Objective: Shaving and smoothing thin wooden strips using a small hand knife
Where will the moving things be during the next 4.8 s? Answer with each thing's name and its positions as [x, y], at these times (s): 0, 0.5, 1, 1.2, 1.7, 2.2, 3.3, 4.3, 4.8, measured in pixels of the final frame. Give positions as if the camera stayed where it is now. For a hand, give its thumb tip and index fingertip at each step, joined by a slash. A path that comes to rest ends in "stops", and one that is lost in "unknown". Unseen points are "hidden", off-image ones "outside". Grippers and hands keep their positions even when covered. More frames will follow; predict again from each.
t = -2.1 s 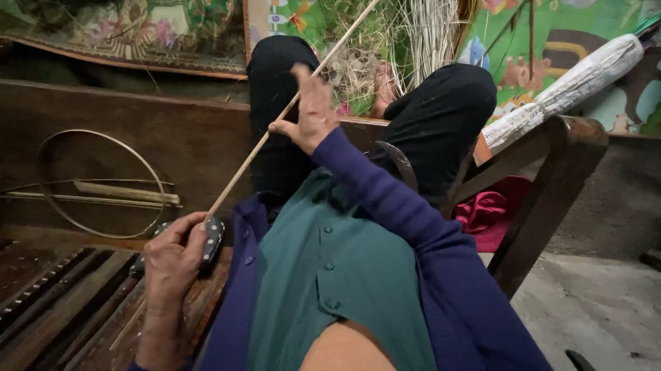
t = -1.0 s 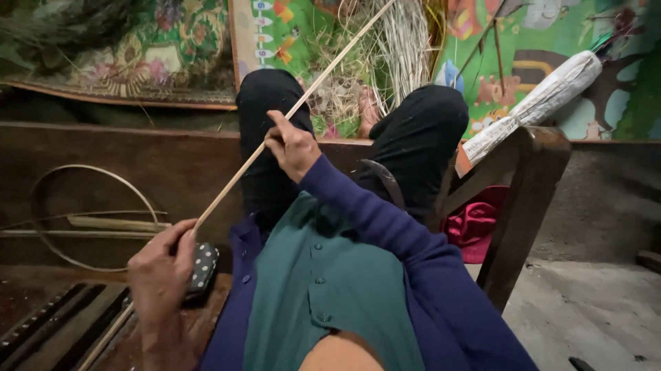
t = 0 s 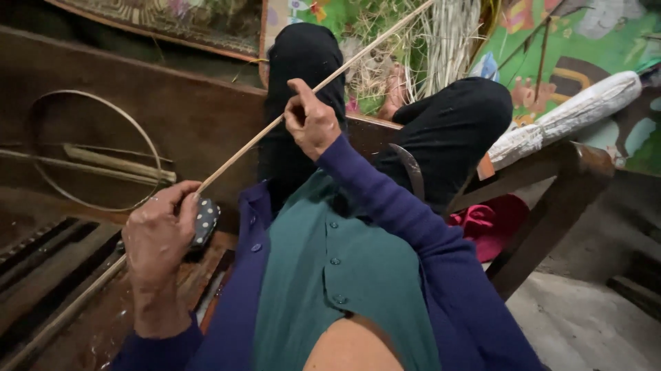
long thin bamboo strip: [227, 165] [233, 156] [229, 149] [220, 148] [269, 118] [254, 134] [291, 102] [325, 77] [329, 87]
left hand: [189, 198]/[196, 187] [189, 193]/[196, 182] [275, 113]/[276, 111] [281, 103]/[278, 102] [264, 119]/[264, 123] [234, 144]/[234, 142] [372, 50]/[367, 56] [389, 63]/[376, 72] [408, 72]/[409, 79]
right hand: [291, 114]/[289, 85] [286, 113]/[349, 50] [292, 109]/[337, 53] [299, 99]/[348, 46] [329, 90]/[350, 56] [308, 96]/[375, 46] [306, 93]/[361, 49] [399, 84]/[403, 54] [393, 107]/[441, 84]

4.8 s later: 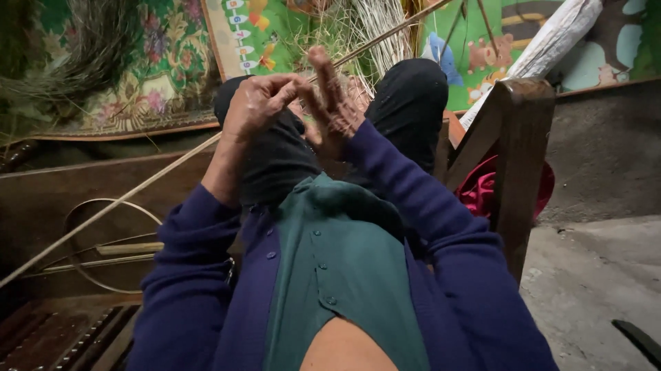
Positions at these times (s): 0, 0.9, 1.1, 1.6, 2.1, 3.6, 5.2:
long thin bamboo strip: [243, 123] [268, 111] [271, 103] [285, 102] [297, 120] [260, 159] [239, 142]
small curved knife with wooden handle: [377, 166] [377, 166] [390, 172] [391, 153] [350, 110] [354, 110] [408, 67]
left hand: [302, 85]/[309, 89] [327, 84]/[327, 90] [327, 77]/[320, 77] [324, 91]/[324, 80] [329, 111]/[332, 100] [346, 138]/[332, 134] [237, 140]/[230, 143]
right hand: [298, 117]/[305, 85] [365, 115]/[356, 97] [371, 173]/[383, 157] [386, 144]/[378, 127] [357, 105]/[345, 91] [356, 104]/[354, 121] [406, 71]/[411, 72]

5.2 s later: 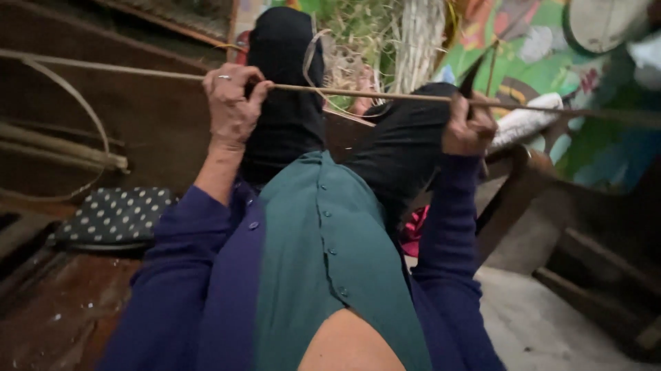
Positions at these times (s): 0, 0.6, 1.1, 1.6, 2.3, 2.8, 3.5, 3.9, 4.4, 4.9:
long thin bamboo strip: [271, 86] [289, 65] hidden hidden [257, 100] [247, 103] [260, 144] [262, 153] [242, 131] [183, 94]
small curved knife with wooden handle: [465, 95] [488, 84] [456, 148] [389, 223] [450, 197] [393, 114] [367, 147] [382, 145] [426, 121] [435, 118]
short bamboo offcut: [563, 112] [566, 77] [505, 126] [428, 154] [448, 138] hidden hidden hidden hidden hidden
left hand: [272, 83]/[262, 82] [256, 56]/[252, 59] unknown
right hand: [463, 97]/[462, 100] [497, 66]/[483, 79] [453, 146]/[460, 156] [398, 211]/[399, 214] [458, 181]/[464, 164] [387, 92]/[386, 82] [356, 108]/[348, 94] [379, 109]/[372, 97] [431, 83]/[430, 85] [444, 75]/[439, 68]

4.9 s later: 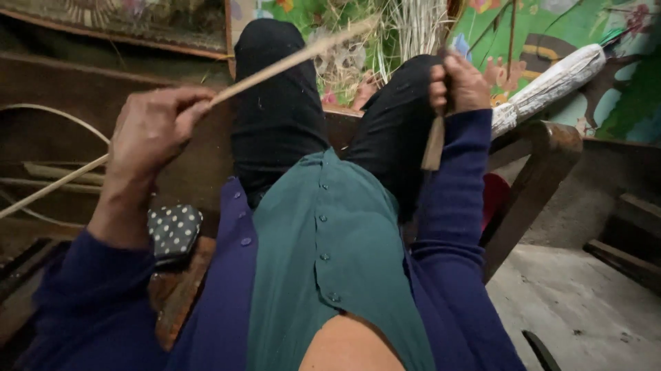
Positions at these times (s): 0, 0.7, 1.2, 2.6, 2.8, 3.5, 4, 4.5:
long thin bamboo strip: [170, 124] [248, 142] [237, 148] [240, 150] [235, 154] [207, 139] [234, 152] [216, 160]
small curved knife with wooden handle: [439, 106] [366, 134] [392, 121] [363, 124] [380, 121] [365, 135] [354, 135] [404, 102]
left hand: [208, 106]/[216, 99] [310, 104]/[312, 100] [291, 122]/[291, 121] [291, 118]/[285, 119] [279, 129]/[276, 131] [255, 113]/[260, 99] [296, 110]/[301, 103] [264, 131]/[268, 126]
right hand: [443, 58]/[439, 50] [351, 95]/[343, 82] [382, 80]/[382, 78] [347, 86]/[344, 87] [367, 76]/[363, 79] [347, 93]/[334, 76] [335, 94]/[326, 79] [402, 53]/[394, 57]

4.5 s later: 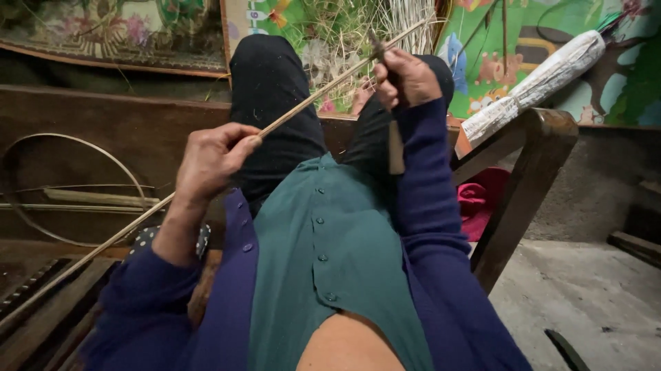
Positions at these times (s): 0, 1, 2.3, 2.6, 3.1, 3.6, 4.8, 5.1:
long thin bamboo strip: [212, 168] [214, 153] [222, 157] [235, 165] [230, 171] [195, 155] [225, 166] [176, 153]
small curved knife with wooden handle: [391, 100] [346, 128] [341, 129] [358, 123] [409, 98] [417, 97] [398, 97] [462, 64]
left hand: [256, 138]/[260, 133] [270, 118]/[269, 111] [288, 105]/[295, 93] [305, 106]/[310, 95] [299, 122]/[304, 115] [241, 116]/[246, 104] [291, 127]/[299, 110] [227, 132]/[236, 118]
right hand: [385, 53]/[378, 57] [322, 88]/[315, 81] [319, 89]/[307, 72] [339, 86]/[330, 74] [409, 46]/[395, 38] [405, 53]/[420, 54] [392, 51]/[396, 57] [458, 24]/[469, 36]

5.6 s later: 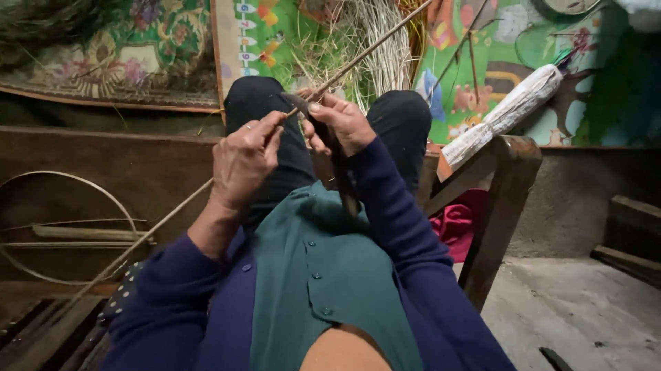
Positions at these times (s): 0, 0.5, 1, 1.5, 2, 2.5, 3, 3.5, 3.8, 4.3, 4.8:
long thin bamboo strip: [222, 173] [219, 191] [165, 191] [203, 181] [210, 190] [186, 198] [186, 176] [208, 187] [198, 196] [152, 174] [218, 169]
small curved knife with wooden handle: [330, 146] [355, 126] [425, 93] [330, 156] [356, 133] [395, 110] [352, 140] [344, 135] [369, 118] [395, 105] [347, 136]
left hand: [281, 131]/[285, 117] [282, 143]/[286, 129] [213, 156]/[219, 143] [271, 129]/[280, 108] [272, 144]/[282, 128] [243, 161]/[254, 146] [243, 133]/[245, 120] [272, 140]/[273, 131] [261, 152]/[263, 143] [193, 146]/[193, 135] [296, 94]/[300, 84]
right hand: [313, 107]/[303, 98] [340, 93]/[338, 97] [427, 48]/[422, 49] [310, 116]/[303, 111] [340, 98]/[349, 107] [388, 65]/[387, 68] [332, 102]/[324, 91] [328, 93]/[324, 92] [359, 76]/[356, 78] [388, 63]/[385, 68] [333, 101]/[324, 85]

